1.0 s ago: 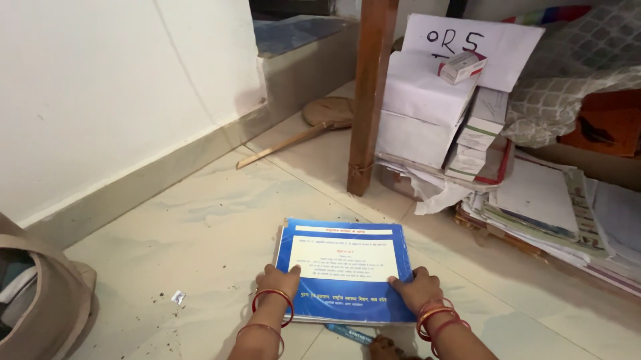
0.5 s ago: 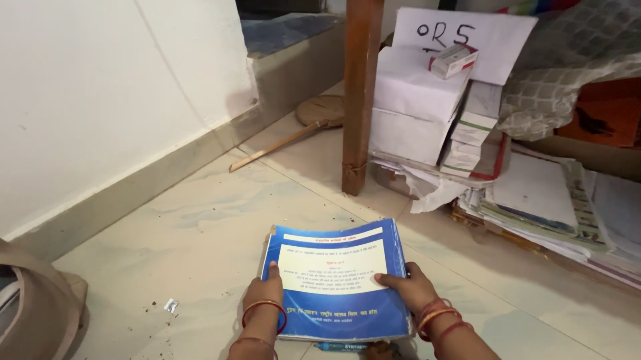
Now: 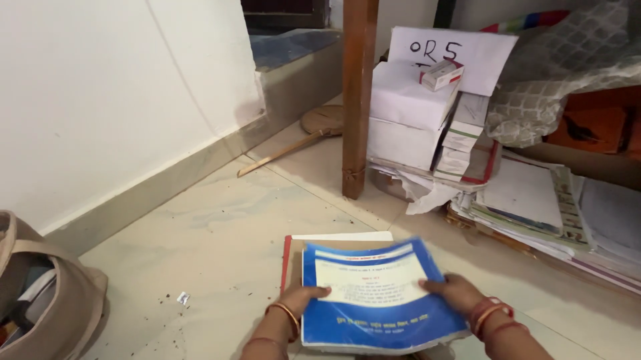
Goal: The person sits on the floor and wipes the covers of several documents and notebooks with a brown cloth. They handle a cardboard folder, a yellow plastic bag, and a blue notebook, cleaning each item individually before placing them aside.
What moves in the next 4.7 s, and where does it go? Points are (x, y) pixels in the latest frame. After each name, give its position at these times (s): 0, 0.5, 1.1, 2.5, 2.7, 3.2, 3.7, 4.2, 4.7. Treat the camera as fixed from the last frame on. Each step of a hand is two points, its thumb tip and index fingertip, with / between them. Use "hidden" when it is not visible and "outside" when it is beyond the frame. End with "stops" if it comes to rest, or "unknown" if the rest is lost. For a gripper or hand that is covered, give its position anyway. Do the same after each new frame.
blue notebooks with cream cover panel: (375, 295) (377, 305) (365, 294) (352, 300) (355, 299) (370, 296) (360, 294) (370, 293) (399, 271)
brown cloth: outside outside (389, 337) (399, 323) (393, 327) (367, 309) (390, 328) outside outside
left hand: (329, 290)/(331, 292) (328, 296)/(311, 298) (313, 279)/(310, 292) (309, 282)/(304, 298) (311, 282)/(302, 299) (310, 281)/(301, 299) (308, 277)/(300, 289) (327, 280)/(311, 288) (385, 244)/(370, 232)
right hand: (421, 282)/(423, 288) (393, 359)/outside (358, 327)/(383, 288) (392, 294)/(398, 262) (379, 312)/(395, 274) (359, 280)/(360, 247) (384, 310)/(400, 278) outside (456, 329)/(437, 342)

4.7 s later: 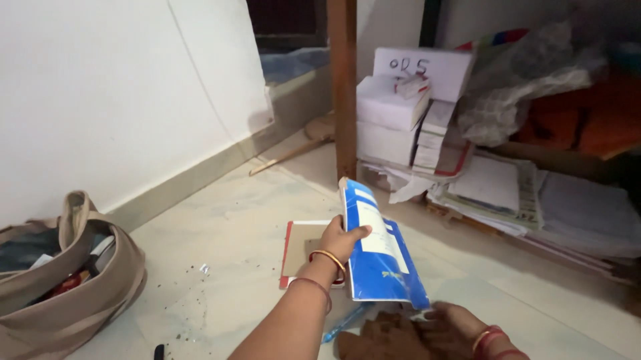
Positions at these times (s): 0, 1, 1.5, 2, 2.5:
blue notebooks with cream cover panel: (381, 250) (588, 233) (563, 248) (536, 290) (588, 236)
brown cloth: (399, 338) (452, 342) (495, 345) stops
left hand: (368, 228)/(359, 221) (478, 196)/(431, 170) (501, 242)/(491, 216) (490, 291)/(475, 252) (520, 231)/(511, 196)
right hand: (432, 303)/(419, 316) (628, 243)/(633, 225) (627, 262)/(636, 231) (595, 301)/(598, 270) (629, 278)/(621, 255)

